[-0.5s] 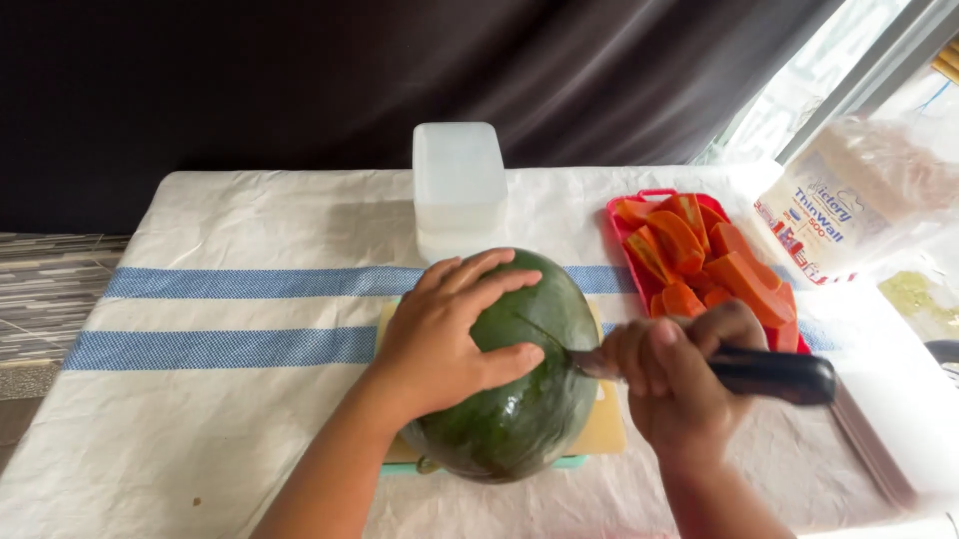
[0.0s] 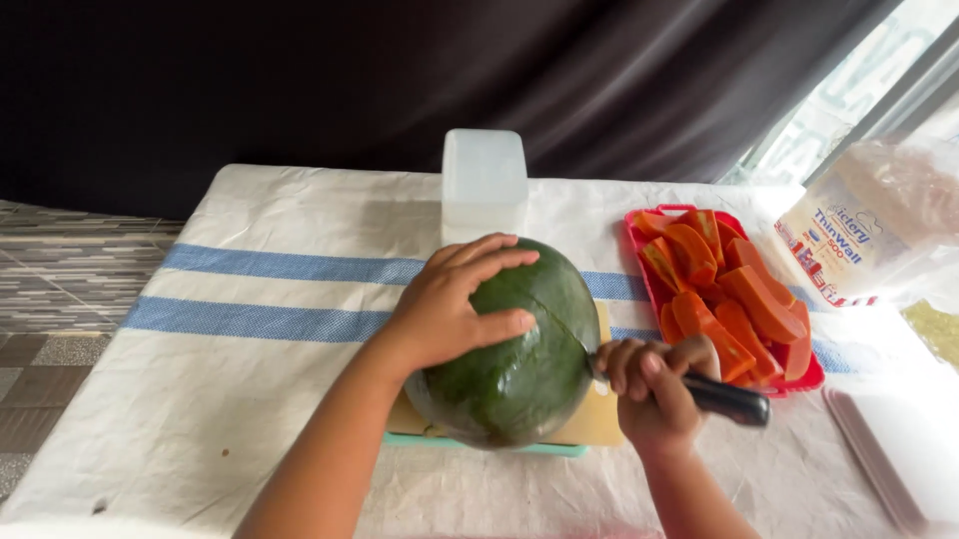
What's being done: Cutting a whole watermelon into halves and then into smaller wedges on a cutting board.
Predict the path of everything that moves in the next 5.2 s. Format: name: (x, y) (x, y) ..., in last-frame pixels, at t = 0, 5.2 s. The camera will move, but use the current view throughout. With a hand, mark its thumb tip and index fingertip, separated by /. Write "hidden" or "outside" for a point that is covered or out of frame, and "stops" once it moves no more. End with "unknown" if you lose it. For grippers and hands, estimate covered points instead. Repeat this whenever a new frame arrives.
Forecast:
black-handled kitchen knife: (629, 374) (609, 352)
left hand: (525, 319)/(534, 258) (342, 388)/(318, 342)

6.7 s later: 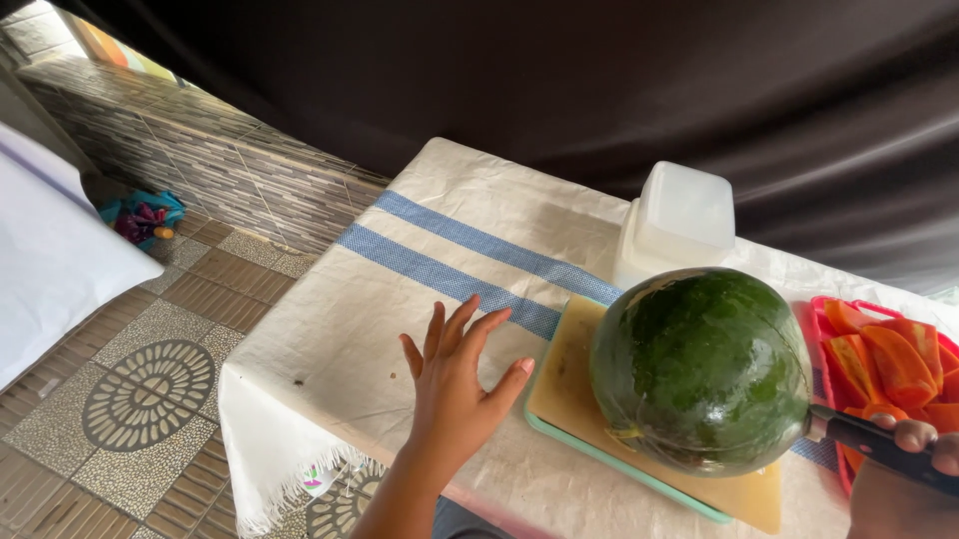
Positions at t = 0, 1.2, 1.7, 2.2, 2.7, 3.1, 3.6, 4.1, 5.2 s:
green watermelon: (701, 371) (701, 371) (701, 371) (701, 371) (705, 361) (694, 368) (689, 367) (703, 372) (720, 388)
black-handled kitchen knife: (836, 427) (841, 434) (841, 432) (841, 431) (829, 407) (830, 425) (813, 414) (828, 418) (815, 476)
left hand: (528, 362)/(511, 317) (535, 370)/(517, 322) (532, 371)/(520, 325) (537, 370)/(522, 322) (726, 345)/(721, 290) (801, 379)/(794, 319) (785, 381)/(772, 310) (782, 383)/(782, 317) (803, 414)/(814, 345)
right hand: outside outside outside outside (957, 421)/(952, 448) (859, 477)/(880, 437) (877, 455)/(808, 404) (895, 466)/(840, 423) (847, 514)/(820, 472)

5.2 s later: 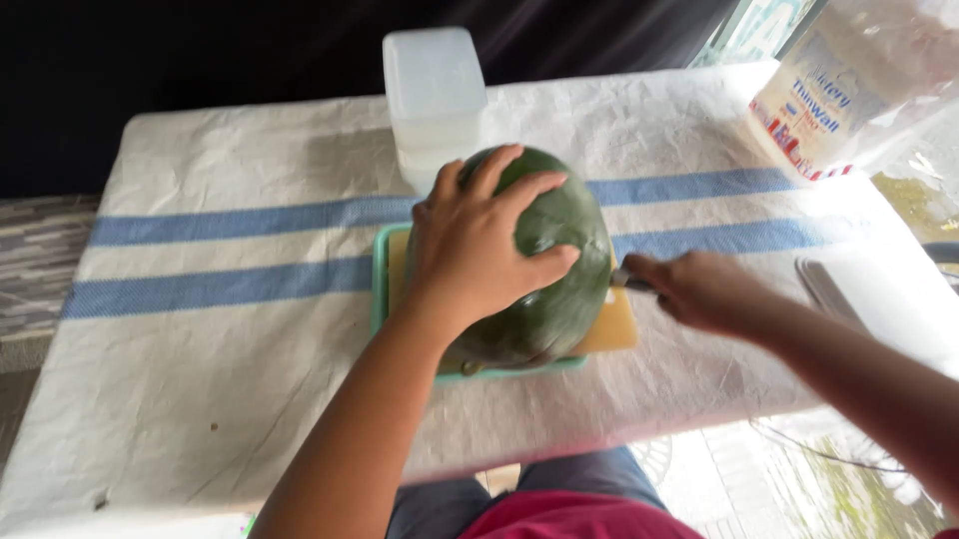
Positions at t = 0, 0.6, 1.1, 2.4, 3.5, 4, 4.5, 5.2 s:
green watermelon: (512, 258) (465, 247) (405, 258) (515, 241) (469, 269) (497, 262) (499, 265) (481, 260)
black-handled kitchen knife: (631, 280) (588, 250) (518, 213) (630, 270) (582, 216) (624, 232) (620, 232) (583, 199)
left hand: (568, 252)/(558, 178) (449, 222)/(440, 152) (320, 265)/(303, 203) (407, 221)/(430, 222) (546, 232)/(505, 156) (598, 240)/(555, 168) (594, 242)/(548, 167) (500, 220)/(490, 143)
right hand: (660, 297)/(633, 274) (629, 256)/(600, 245) (601, 178)/(568, 200) (648, 282)/(621, 256) (662, 194)/(623, 209) (676, 214)/(641, 218) (673, 207)/(640, 216) (646, 165)/(641, 193)

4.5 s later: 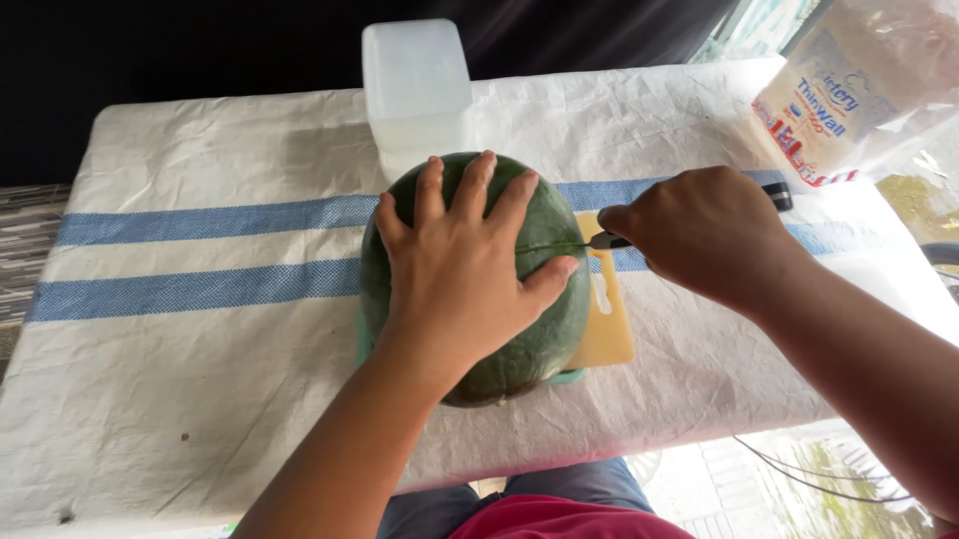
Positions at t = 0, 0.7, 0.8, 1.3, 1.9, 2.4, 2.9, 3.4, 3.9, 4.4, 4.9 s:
green watermelon: (475, 277) (451, 281) (439, 284) (386, 300) (394, 298) (401, 301) (403, 303) (410, 310) (389, 320) (398, 326) (406, 318)
black-handled kitchen knife: (607, 241) (565, 210) (533, 207) (364, 203) (370, 167) (380, 187) (451, 196) (452, 193) (367, 217) (444, 259) (462, 252)
left hand: (573, 261)/(527, 177) (470, 237)/(463, 151) (456, 247)/(452, 159) (425, 265)/(400, 192) (431, 267)/(408, 212) (452, 281)/(415, 209) (449, 287)/(430, 225) (445, 292)/(437, 237) (453, 294)/(428, 236) (461, 305)/(455, 238) (460, 299)/(453, 235)
right hand: (662, 217)/(628, 224) (633, 176)/(627, 206) (590, 163)/(580, 185) (357, 221)/(361, 134) (290, 191)/(339, 214) (309, 207)/(344, 226) (389, 223)/(430, 223) (387, 233)/(426, 235) (300, 261)/(342, 272) (473, 33)/(613, 79) (431, 124)/(532, 128)

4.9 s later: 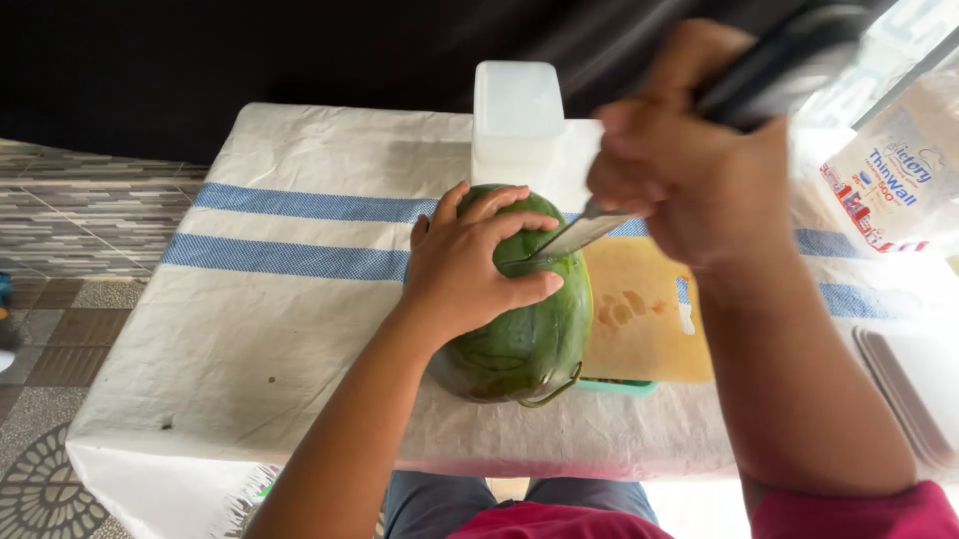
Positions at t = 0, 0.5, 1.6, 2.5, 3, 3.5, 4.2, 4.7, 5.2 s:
black-handled kitchen knife: (604, 214) (552, 208) (607, 200) (579, 231) (613, 228) (613, 215) (611, 246) (633, 300) (624, 353)
left hand: (553, 283)/(551, 232) (542, 283)/(538, 214) (554, 278)/(555, 218) (567, 293)/(556, 233) (560, 294)/(559, 237) (558, 285)/(557, 227) (531, 279)/(528, 220) (514, 256)/(513, 204) (507, 248)/(504, 195)
right hand: (606, 118)/(675, 130) (512, 215)/(538, 219) (574, 202)/(623, 194) (556, 236)/(598, 228) (668, 182)/(706, 185) (646, 163)/(689, 158) (626, 213)/(651, 227) (681, 286)/(685, 298) (695, 373)/(683, 364)

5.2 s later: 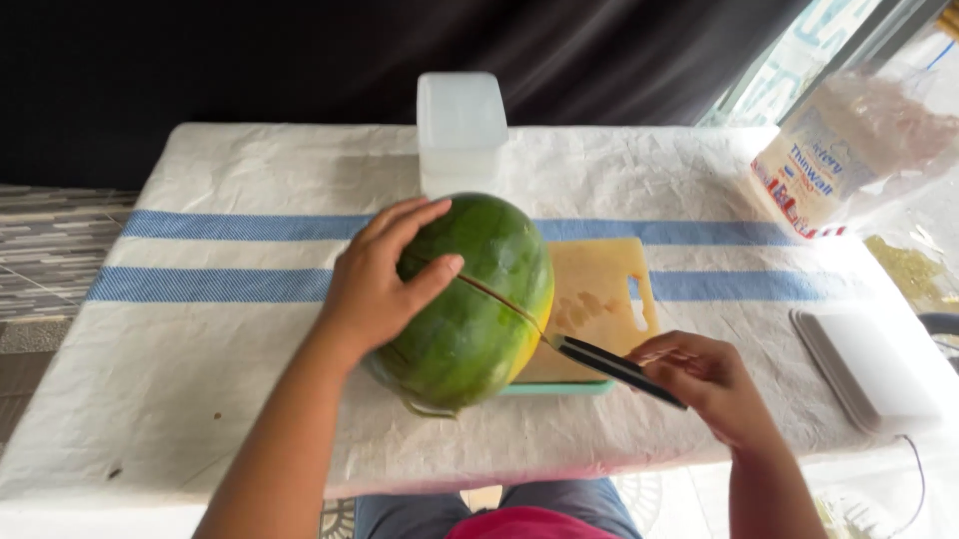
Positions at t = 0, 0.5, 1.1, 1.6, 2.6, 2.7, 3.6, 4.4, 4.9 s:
green watermelon: (457, 302) (463, 308) (447, 276) (454, 270) (460, 253) (463, 255) (470, 264) (452, 273) (456, 272)
black-handled kitchen knife: (580, 353) (557, 378) (553, 303) (563, 315) (617, 397) (627, 406) (685, 310) stops
left hand: (454, 258)/(448, 205) (474, 271)/(468, 216) (503, 274)/(485, 205) (517, 279)/(507, 210) (478, 246)/(479, 175) (480, 249)/(481, 180) (464, 256)/(454, 233) (471, 274)/(467, 240) (481, 277)/(466, 259)
right hand: (647, 367)/(635, 359) (566, 411)/(560, 358) (581, 320)/(546, 294) (587, 332)/(559, 298) (656, 445)/(637, 400) (676, 466)/(658, 413) (693, 351)/(707, 320) (474, 244)/(450, 206) (476, 234)/(457, 192)

